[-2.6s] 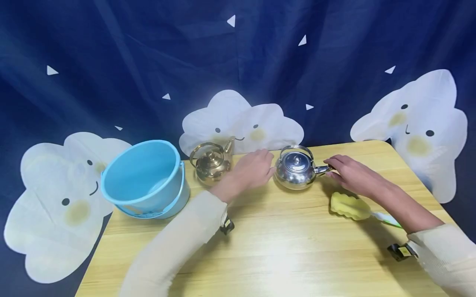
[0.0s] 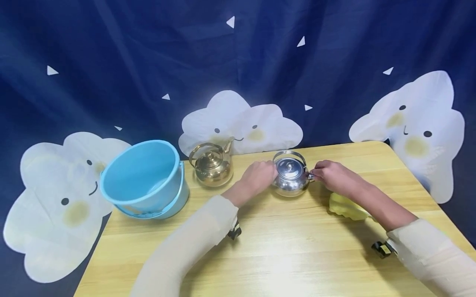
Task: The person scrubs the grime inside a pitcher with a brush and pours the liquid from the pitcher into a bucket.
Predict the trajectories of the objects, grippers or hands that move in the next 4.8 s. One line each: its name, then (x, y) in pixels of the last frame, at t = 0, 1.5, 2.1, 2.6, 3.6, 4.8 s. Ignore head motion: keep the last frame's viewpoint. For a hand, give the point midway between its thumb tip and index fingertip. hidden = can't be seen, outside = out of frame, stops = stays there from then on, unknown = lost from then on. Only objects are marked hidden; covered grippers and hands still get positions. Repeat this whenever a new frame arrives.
silver teapot: (290, 178) (280, 190) (276, 194) (272, 199) (266, 205) (261, 209)
silver teapot lid: (289, 168) (279, 180) (275, 184) (271, 189) (264, 195) (259, 198)
left hand: (271, 174) (260, 187) (255, 193) (252, 197) (243, 203) (238, 208)
right hand: (313, 177) (301, 188) (297, 191) (293, 194) (287, 198) (282, 202)

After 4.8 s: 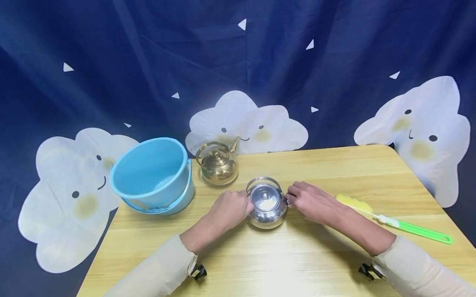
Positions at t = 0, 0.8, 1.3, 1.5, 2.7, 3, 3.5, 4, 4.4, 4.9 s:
silver teapot lid: (265, 197) (265, 198) (265, 198) (265, 198) (270, 199) (270, 199) (270, 199) (269, 198) (264, 191) (256, 184)
left hand: (244, 206) (244, 205) (243, 204) (243, 201) (270, 196) (268, 196) (267, 198) (265, 195) (260, 190) (252, 184)

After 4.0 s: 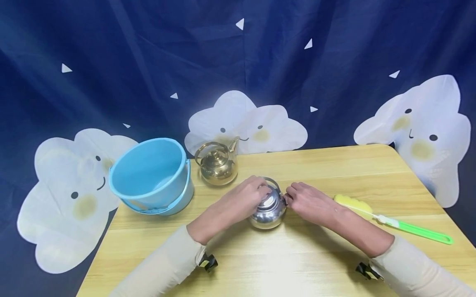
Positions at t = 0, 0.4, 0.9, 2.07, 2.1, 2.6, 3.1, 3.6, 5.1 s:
silver teapot lid: (268, 198) (262, 192) (254, 184) (231, 187) (230, 187) (224, 195) (221, 199) (219, 199) hidden
left hand: (264, 195) (259, 190) (250, 184) (229, 185) (228, 185) (221, 194) (217, 198) (214, 199) (225, 191)

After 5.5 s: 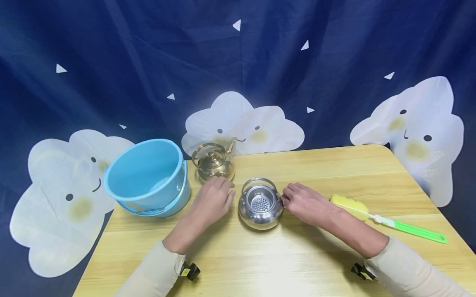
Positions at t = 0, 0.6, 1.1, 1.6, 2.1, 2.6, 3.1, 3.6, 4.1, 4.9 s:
metal tea strainer: (260, 200) (260, 200) (263, 199) (263, 199) (262, 198) (263, 197) (263, 197) (262, 196) (259, 192) (247, 189)
left hand: (232, 188) (254, 199) (265, 212) (265, 213) (264, 211) (261, 208) (262, 207) (260, 205) (258, 204) (248, 201)

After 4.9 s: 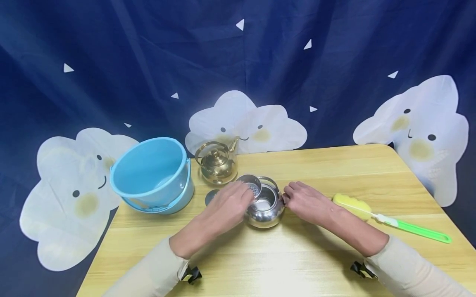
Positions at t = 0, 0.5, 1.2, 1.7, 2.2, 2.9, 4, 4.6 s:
metal tea strainer: (250, 187) (236, 187) (221, 196) (215, 206) (212, 212) (208, 215) (204, 214) (204, 214)
left hand: (250, 199) (239, 200) (223, 208) (219, 218) (215, 224) (211, 227) (214, 219) (230, 205)

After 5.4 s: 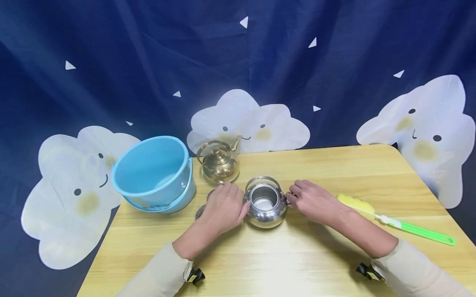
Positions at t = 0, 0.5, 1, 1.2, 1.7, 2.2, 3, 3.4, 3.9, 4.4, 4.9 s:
yellow sponge brush with green handle: (392, 221) (392, 221) (392, 221) (392, 221) (392, 221) (392, 221) (392, 221) (386, 218) (386, 218) (386, 219) (387, 212)
right hand: (289, 200) (294, 199) (300, 196) (303, 192) (326, 194) (352, 205) (384, 215) (391, 221) (391, 223) (390, 223) (387, 211)

